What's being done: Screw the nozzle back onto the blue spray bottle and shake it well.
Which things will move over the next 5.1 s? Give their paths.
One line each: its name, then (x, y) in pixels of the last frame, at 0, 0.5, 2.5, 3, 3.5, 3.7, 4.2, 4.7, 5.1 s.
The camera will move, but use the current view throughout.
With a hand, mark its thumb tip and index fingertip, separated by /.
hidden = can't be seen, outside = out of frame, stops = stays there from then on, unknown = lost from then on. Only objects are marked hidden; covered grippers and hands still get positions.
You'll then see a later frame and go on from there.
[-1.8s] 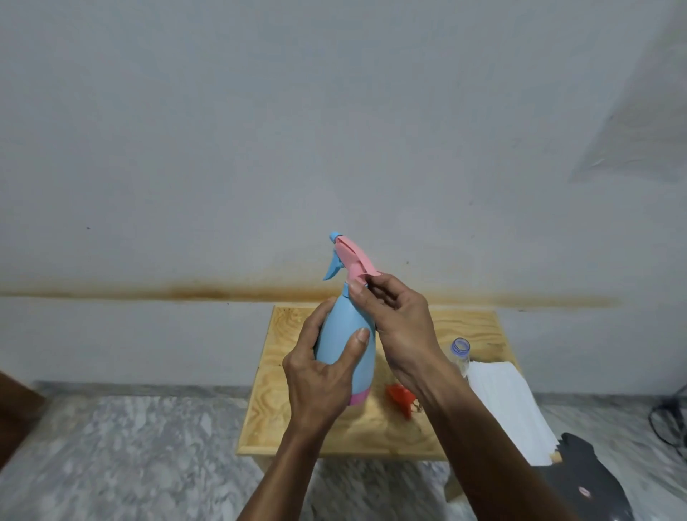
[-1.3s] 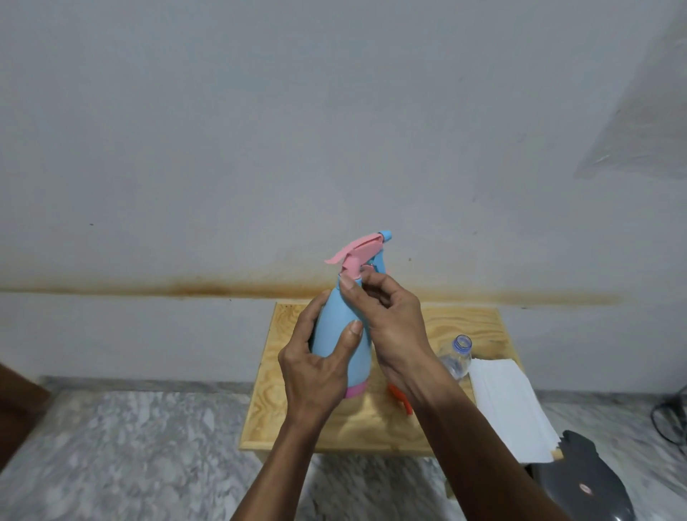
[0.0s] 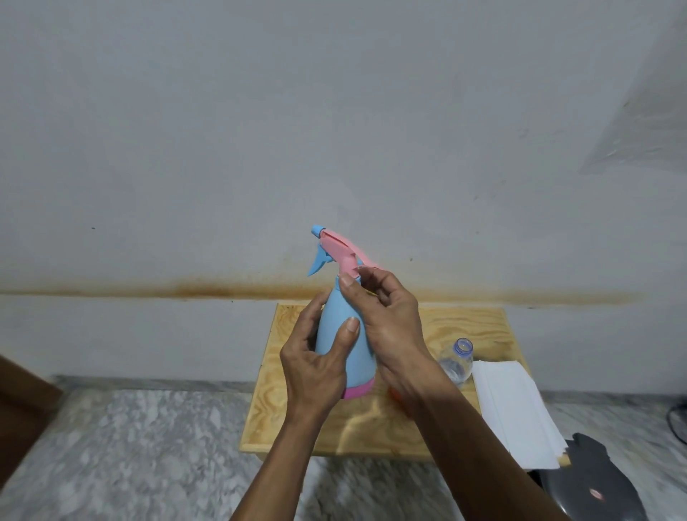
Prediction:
blue spray bottle: (346, 338) (354, 361) (338, 487) (363, 501) (394, 506) (394, 505) (358, 471) (313, 350) (302, 308)
pink and blue spray nozzle: (340, 248) (354, 269) (334, 391) (356, 399) (387, 404) (387, 404) (343, 379) (306, 295) (298, 273)
left hand: (352, 319)/(327, 289) (360, 344)/(341, 315) (316, 442)/(325, 448) (340, 453)/(347, 451) (373, 452)/(383, 465) (372, 452)/(375, 456) (328, 429)/(340, 441) (326, 350)/(308, 324) (311, 308)/(301, 290)
right hand: (341, 279)/(347, 277) (344, 285)/(352, 281) (328, 377)/(324, 405) (347, 386)/(345, 417) (375, 393)/(373, 422) (375, 391)/(371, 420) (326, 383)/(336, 389) (297, 311)/(306, 309) (295, 286)/(300, 280)

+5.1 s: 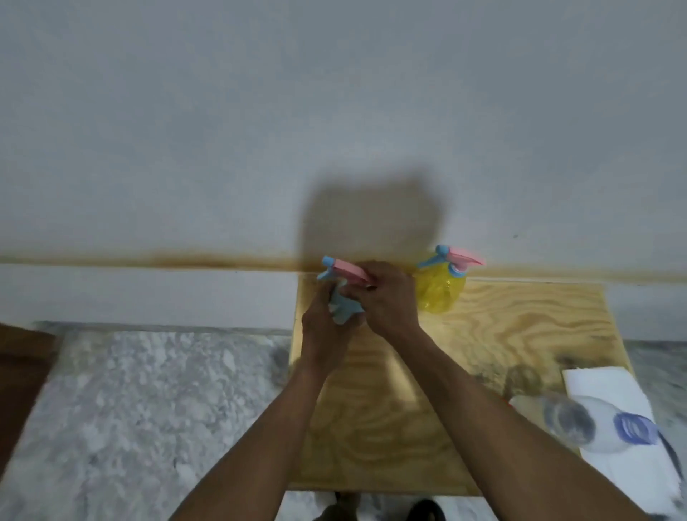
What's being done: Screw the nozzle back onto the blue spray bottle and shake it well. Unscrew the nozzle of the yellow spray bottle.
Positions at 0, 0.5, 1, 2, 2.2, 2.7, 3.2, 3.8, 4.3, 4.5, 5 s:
blue spray bottle: (345, 306) (342, 293) (340, 288) (349, 286) stops
pink and blue spray nozzle: (347, 271) (345, 261) stops
yellow spray bottle: (438, 288) (438, 288) (438, 288) (437, 303) (440, 331) (445, 429) outside outside outside outside outside
pink and blue spray nozzle: (456, 258) (456, 258) (456, 258) (468, 260) (480, 268) (480, 375) outside outside outside outside outside
left hand: (363, 315)/(344, 283) (353, 296)/(337, 275) (354, 292)/(333, 268) (466, 311)/(458, 280) (475, 331)/(448, 302) (480, 450)/(447, 407) outside outside outside outside outside/(421, 515)
right hand: (342, 290)/(348, 279) (347, 275)/(348, 259) (350, 271)/(356, 247) (464, 273)/(465, 276) (469, 288)/(470, 290) (464, 383)/(463, 376) (492, 507)/(491, 475) outside/(506, 499) outside/(500, 491) outside/(485, 474) (473, 501)/(469, 462)

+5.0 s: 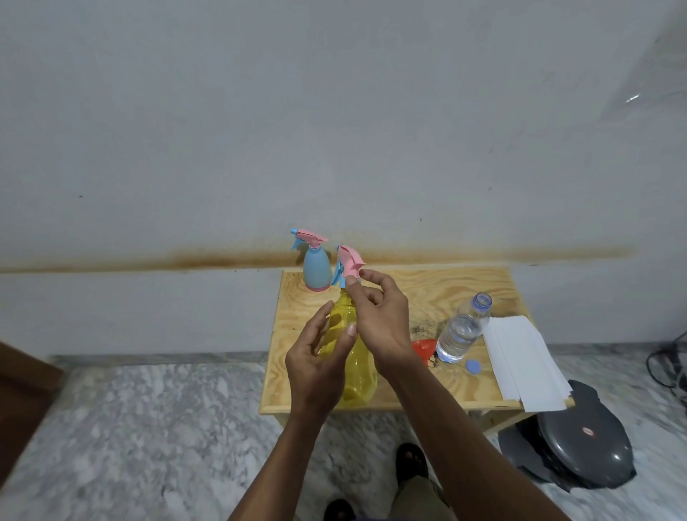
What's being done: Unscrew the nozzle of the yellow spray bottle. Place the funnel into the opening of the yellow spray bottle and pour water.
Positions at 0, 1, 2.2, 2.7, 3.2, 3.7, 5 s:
yellow spray bottle: (353, 354) (332, 356) (342, 350) (343, 347) (344, 351) (343, 356) (349, 361)
pink and blue spray nozzle: (349, 261) (410, 261) (375, 322) (379, 330) stops
red funnel: (424, 349) (424, 349) (424, 349) (419, 342) (369, 292) (348, 317) (345, 322)
left hand: (352, 329)/(331, 299) (344, 341)/(320, 325) (354, 347)/(336, 324) (356, 340)/(342, 318) (356, 342)/(341, 327) (355, 343)/(344, 332) (368, 334)/(327, 304)
right hand: (350, 276)/(355, 273) (410, 279)/(413, 277) (389, 334)/(386, 328) (415, 345)/(416, 343) (375, 310)/(379, 304) (358, 335)/(362, 320) (417, 327)/(422, 318)

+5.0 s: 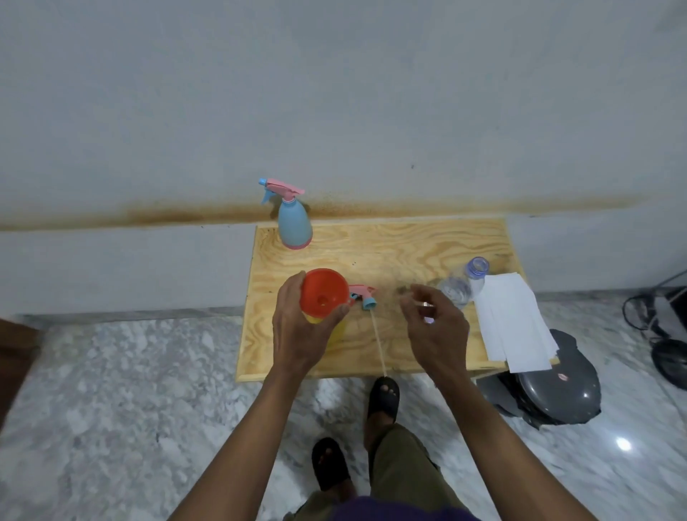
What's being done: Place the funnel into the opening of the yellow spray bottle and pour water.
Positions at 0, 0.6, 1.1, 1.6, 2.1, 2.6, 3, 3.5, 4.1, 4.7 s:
clear plastic water bottle: (457, 289) (461, 290) (453, 274) (383, 269) (407, 281) (407, 280) (407, 279) (409, 279) (409, 278) (387, 289)
right hand: (405, 299)/(410, 288) (438, 295)/(474, 276) (428, 279)/(460, 251) (383, 292)/(378, 245) (392, 300)/(376, 253) (394, 299)/(372, 249) (394, 298)/(372, 249) (395, 299)/(373, 251) (397, 297)/(374, 253) (383, 309)/(372, 266)

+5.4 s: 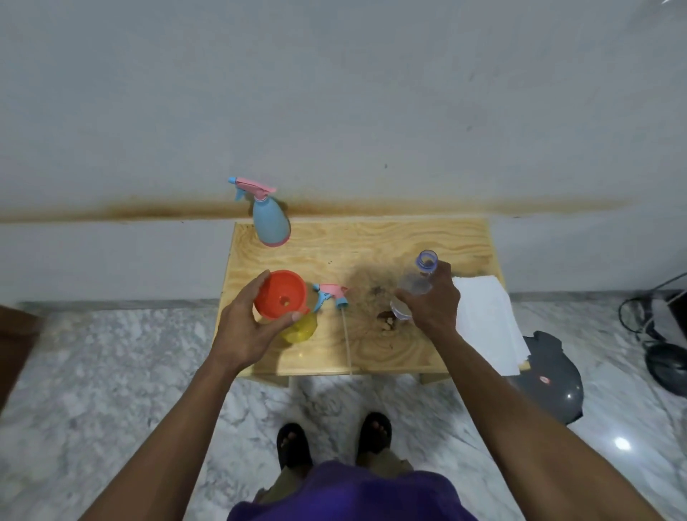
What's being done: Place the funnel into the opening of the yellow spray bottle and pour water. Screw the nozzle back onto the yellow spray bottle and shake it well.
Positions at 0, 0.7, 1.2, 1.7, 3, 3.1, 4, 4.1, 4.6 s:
red funnel: (281, 295) (279, 296) (282, 295) (276, 293) (356, 293) (363, 306) (375, 321) stops
left hand: (298, 314)/(267, 269) (298, 314)/(266, 269) (298, 315)/(267, 269) (299, 308)/(260, 270) (387, 294)/(352, 279) (394, 307)/(368, 303) (324, 349)/(312, 356) (303, 351)/(283, 351) (309, 323)/(281, 294)
right hand: (396, 291)/(423, 269) (403, 298)/(428, 274) (403, 297)/(429, 274) (405, 298)/(429, 274) (404, 298)/(425, 271) (402, 297)/(425, 273) (385, 336)/(402, 330) (359, 328)/(368, 324) (333, 290)/(340, 291)

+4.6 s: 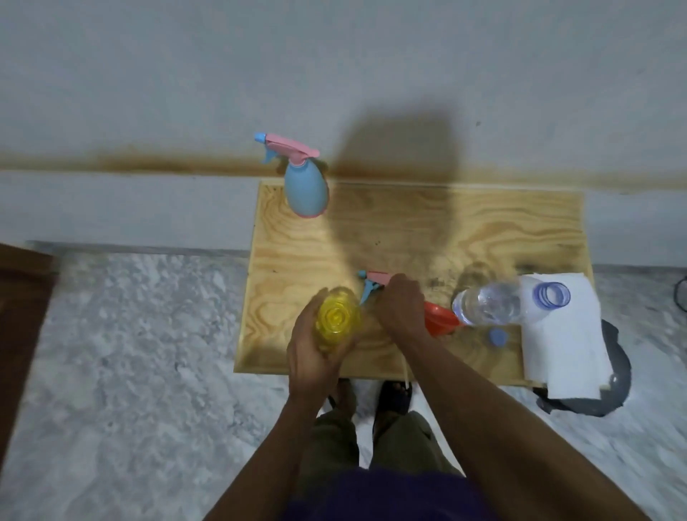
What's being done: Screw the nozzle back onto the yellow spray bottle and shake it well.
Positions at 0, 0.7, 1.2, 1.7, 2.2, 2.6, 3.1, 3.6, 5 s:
yellow spray bottle: (338, 316) (298, 310) (350, 391) (363, 445) (364, 454) (380, 457) (370, 463) (345, 451) (352, 459)
pink and blue spray nozzle: (377, 279) (416, 188) hidden (439, 462) (390, 416) (412, 357) (428, 339) (429, 357) (391, 347)
left hand: (359, 336)/(324, 296) (326, 324)/(283, 287) (384, 422)/(344, 375) (398, 487)/(351, 464) outside/(334, 405) (400, 515)/(353, 424) (391, 502)/(341, 427) (357, 491)/(308, 411) (367, 490)/(327, 411)
right hand: (384, 287)/(392, 287) (402, 214)/(415, 213) outside/(681, 347) outside/(442, 477) (357, 495)/(384, 423) (415, 431)/(419, 396) (400, 409)/(386, 370) (355, 419)/(368, 376) (355, 397)/(366, 369)

